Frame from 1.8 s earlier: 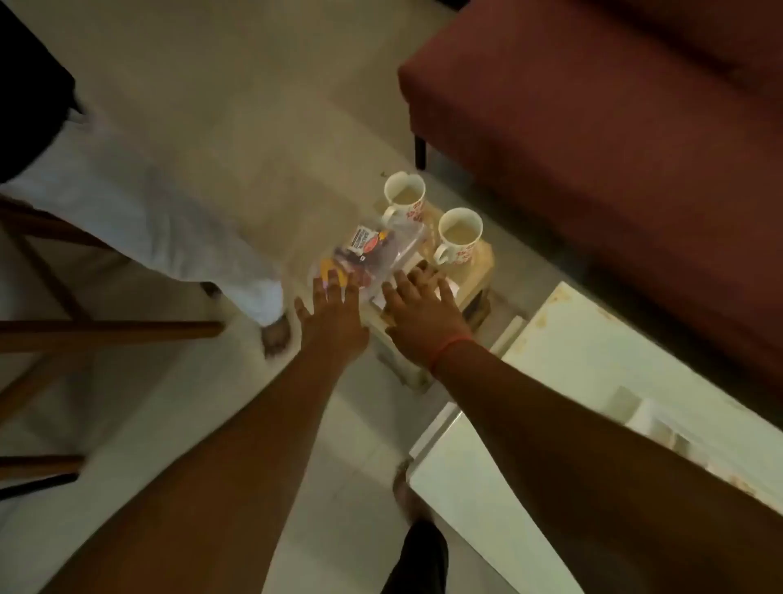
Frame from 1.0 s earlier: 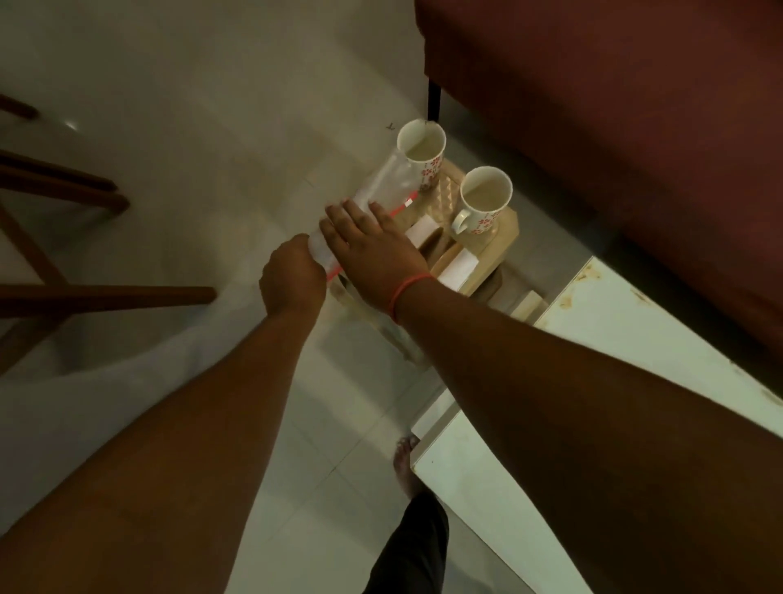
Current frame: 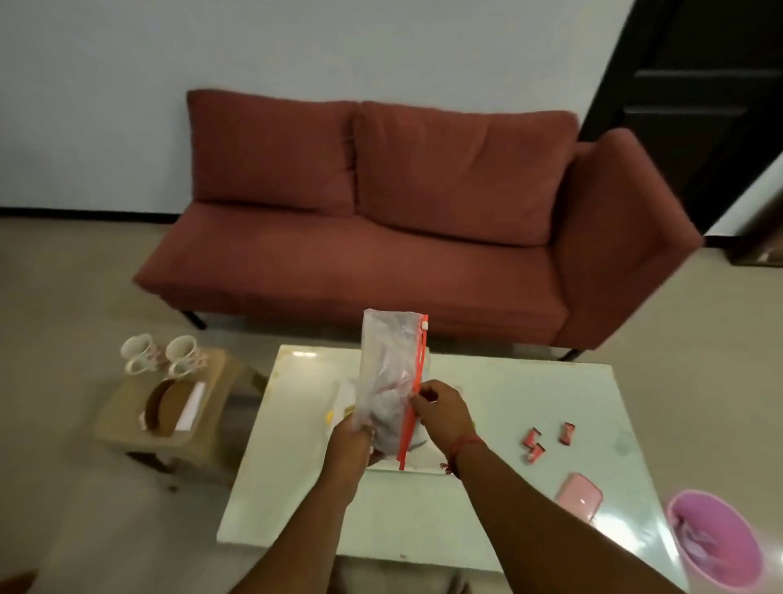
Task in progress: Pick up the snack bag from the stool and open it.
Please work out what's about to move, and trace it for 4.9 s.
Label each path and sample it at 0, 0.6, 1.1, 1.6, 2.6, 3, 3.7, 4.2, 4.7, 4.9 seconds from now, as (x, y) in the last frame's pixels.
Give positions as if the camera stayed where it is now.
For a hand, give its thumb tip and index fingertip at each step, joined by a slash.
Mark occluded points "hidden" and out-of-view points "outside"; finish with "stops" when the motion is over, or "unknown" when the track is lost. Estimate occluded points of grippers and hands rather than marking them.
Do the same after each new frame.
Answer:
clear zip bag with red seal: (391, 380) (443, 401) (433, 377) (407, 411) (411, 357) (412, 348) (437, 357) (454, 333) (464, 320) (459, 325)
left hand: (358, 409)/(364, 405) (418, 397)/(423, 398) (432, 367)/(437, 355) (407, 332)/(416, 339) (355, 280)/(373, 284) (363, 280)/(375, 284) (459, 293)/(459, 295) (386, 290)/(391, 292) (374, 305)/(375, 309) (399, 284)/(405, 294)
right hand: (413, 396)/(410, 399) (454, 362)/(457, 374) (434, 328)/(433, 347) (442, 310)/(437, 329) (479, 320)/(472, 315) (482, 310)/(474, 305) (479, 297)/(476, 293) (520, 284)/(514, 278) (530, 258)/(526, 254) (523, 256)/(518, 250)

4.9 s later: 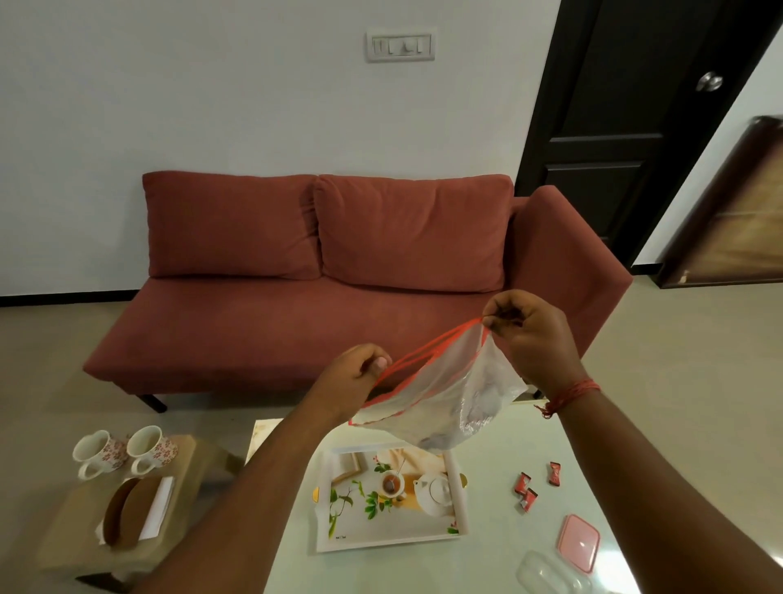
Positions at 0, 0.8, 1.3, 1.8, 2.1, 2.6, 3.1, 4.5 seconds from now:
clear zip bag with red seal: (443, 389) (434, 414) (423, 404) (403, 414) (422, 447) (453, 431) (465, 440) (416, 478)
salted peanuts packet: hidden hidden hidden (403, 411) (403, 437) hidden hidden (430, 420)
left hand: (382, 357)/(389, 366) (436, 392)/(422, 390) (403, 354)/(398, 370) (373, 356)/(383, 365) (399, 368)/(407, 376) (429, 363)/(442, 362) (450, 375)/(460, 371) (369, 404)/(382, 413)
right hand: (492, 321)/(487, 319) (467, 326)/(464, 322) (462, 328)/(459, 314) (410, 467)/(418, 448) (420, 419)/(415, 416) (434, 466)/(427, 428) (426, 411)/(429, 391) (451, 405)/(428, 376)

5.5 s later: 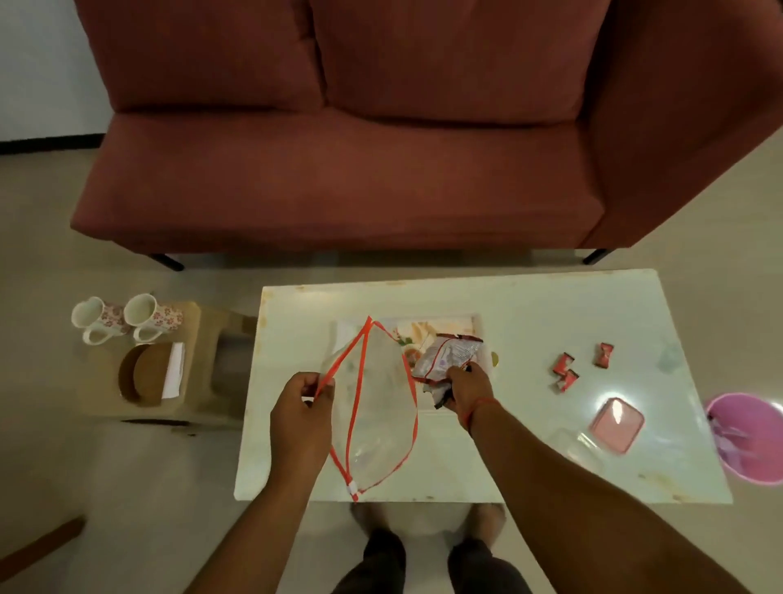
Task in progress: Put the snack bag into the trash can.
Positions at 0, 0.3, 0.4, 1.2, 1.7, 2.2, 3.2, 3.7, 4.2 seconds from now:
clear zip bag with red seal: (373, 407) (363, 408) (366, 416) (417, 410) (430, 360) (465, 330) (564, 256) (737, 388) (653, 281)
red and yellow aloo bhujia packet: (448, 355) (430, 359) stops
salted peanuts packet: (440, 389) (420, 385) (438, 397) stops
left hand: (330, 374)/(329, 378) (331, 381)/(329, 386) (333, 385)/(333, 389) (406, 324)/(399, 339) (427, 155)/(482, 196) (397, 247)/(387, 238) (372, 117)/(383, 144) (664, 115)/(697, 139) (688, 195)/(585, 179)
right hand: (449, 377)/(439, 370) (427, 376)/(426, 370) (435, 382)/(445, 382) (496, 376)/(517, 261) (506, 346)/(508, 311) (582, 201)/(595, 180) outside (763, 310)/(677, 181) (670, 212)/(654, 190)

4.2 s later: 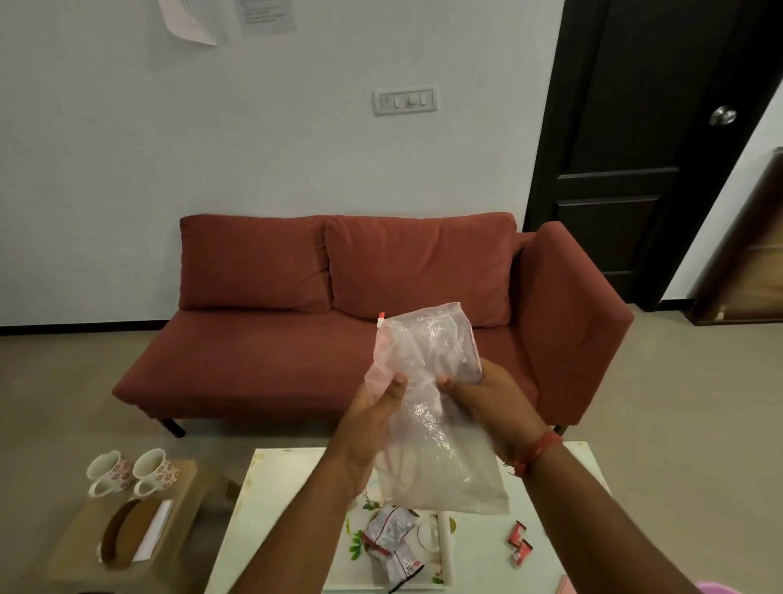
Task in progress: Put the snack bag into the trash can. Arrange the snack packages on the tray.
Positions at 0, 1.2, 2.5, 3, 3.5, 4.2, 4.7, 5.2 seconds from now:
clear zip bag with red seal: (431, 410) (370, 420) (542, 435) (723, 556) outside outside stops
left hand: (409, 375)/(407, 369) (314, 381)/(311, 383) (510, 428)/(496, 382) (722, 509)/(672, 500) outside/(710, 589) (665, 574)/(637, 548) (401, 511)/(386, 476) (349, 562)/(335, 522)
right hand: (436, 383)/(432, 374) (408, 391)/(387, 382) (586, 454)/(609, 437) outside outside outside (445, 526)/(461, 500) (388, 553)/(404, 516)

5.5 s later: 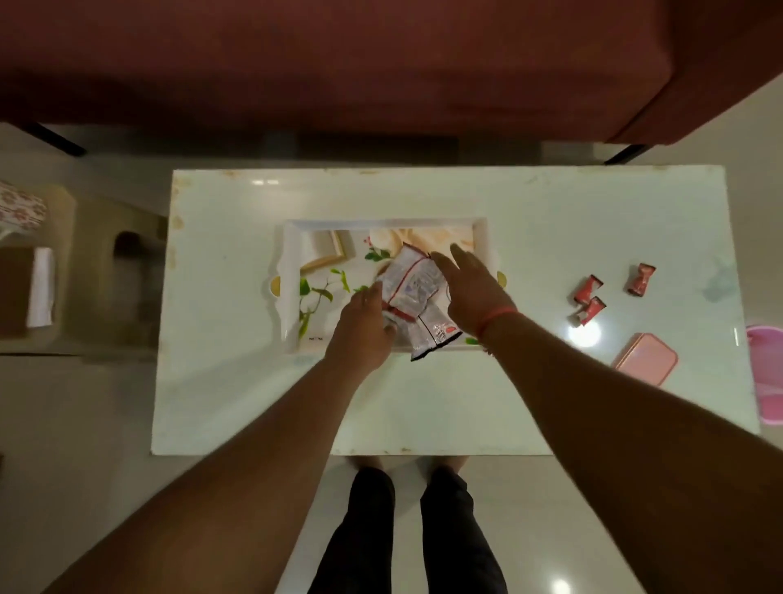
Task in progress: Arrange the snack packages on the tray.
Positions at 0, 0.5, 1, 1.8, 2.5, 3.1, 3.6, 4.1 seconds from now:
red and yellow aloo bhujia packet: (410, 282) (412, 274) (439, 257) (480, 251) stops
salted peanuts packet: (431, 331) (431, 331) (431, 331) (431, 331) (431, 331) (428, 316) (467, 309) (479, 305)
left hand: (391, 325)/(378, 282) (401, 290)/(395, 263) (411, 237)/(415, 254) (448, 271)/(451, 244) (396, 291)/(389, 273) (421, 328)/(418, 297) (444, 303)/(434, 276) (464, 330)/(457, 302)
right hand: (465, 296)/(438, 251) (421, 269)/(419, 259) (462, 230)/(460, 244) (489, 267)/(490, 258) (460, 309)/(469, 298) (451, 308)/(439, 321) (486, 295)/(490, 292) (495, 301)/(505, 312)

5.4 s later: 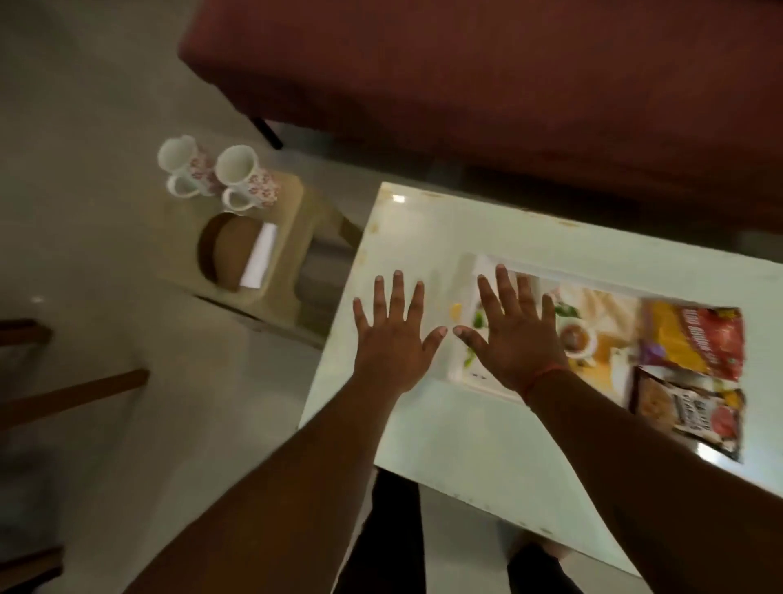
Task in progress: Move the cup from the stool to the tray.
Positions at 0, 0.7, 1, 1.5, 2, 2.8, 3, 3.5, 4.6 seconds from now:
floral mug with heart-shaped rim: (186, 163) (186, 163) (186, 163) (198, 157) (370, 154) (633, 319) (631, 320) (629, 311) (613, 308)
floral mug with round rim: (245, 175) (245, 175) (245, 175) (246, 176) (441, 185) (595, 376) (593, 375) (591, 373) (600, 379)
left hand: (443, 327)/(415, 283) (219, 224)/(206, 189) (192, 182)/(161, 133) (213, 165)/(198, 130) (381, 176)/(381, 121) (611, 336)/(666, 309) (609, 339)/(664, 312) (616, 339)/(668, 289) (565, 298)/(573, 291)
right hand: (461, 323)/(484, 277) (240, 238)/(257, 198) (245, 192)/(206, 146) (252, 180)/(215, 159) (450, 212)/(429, 170) (588, 400)/(603, 353) (586, 399)/(603, 356) (571, 405)/(608, 347) (609, 338)/(620, 272)

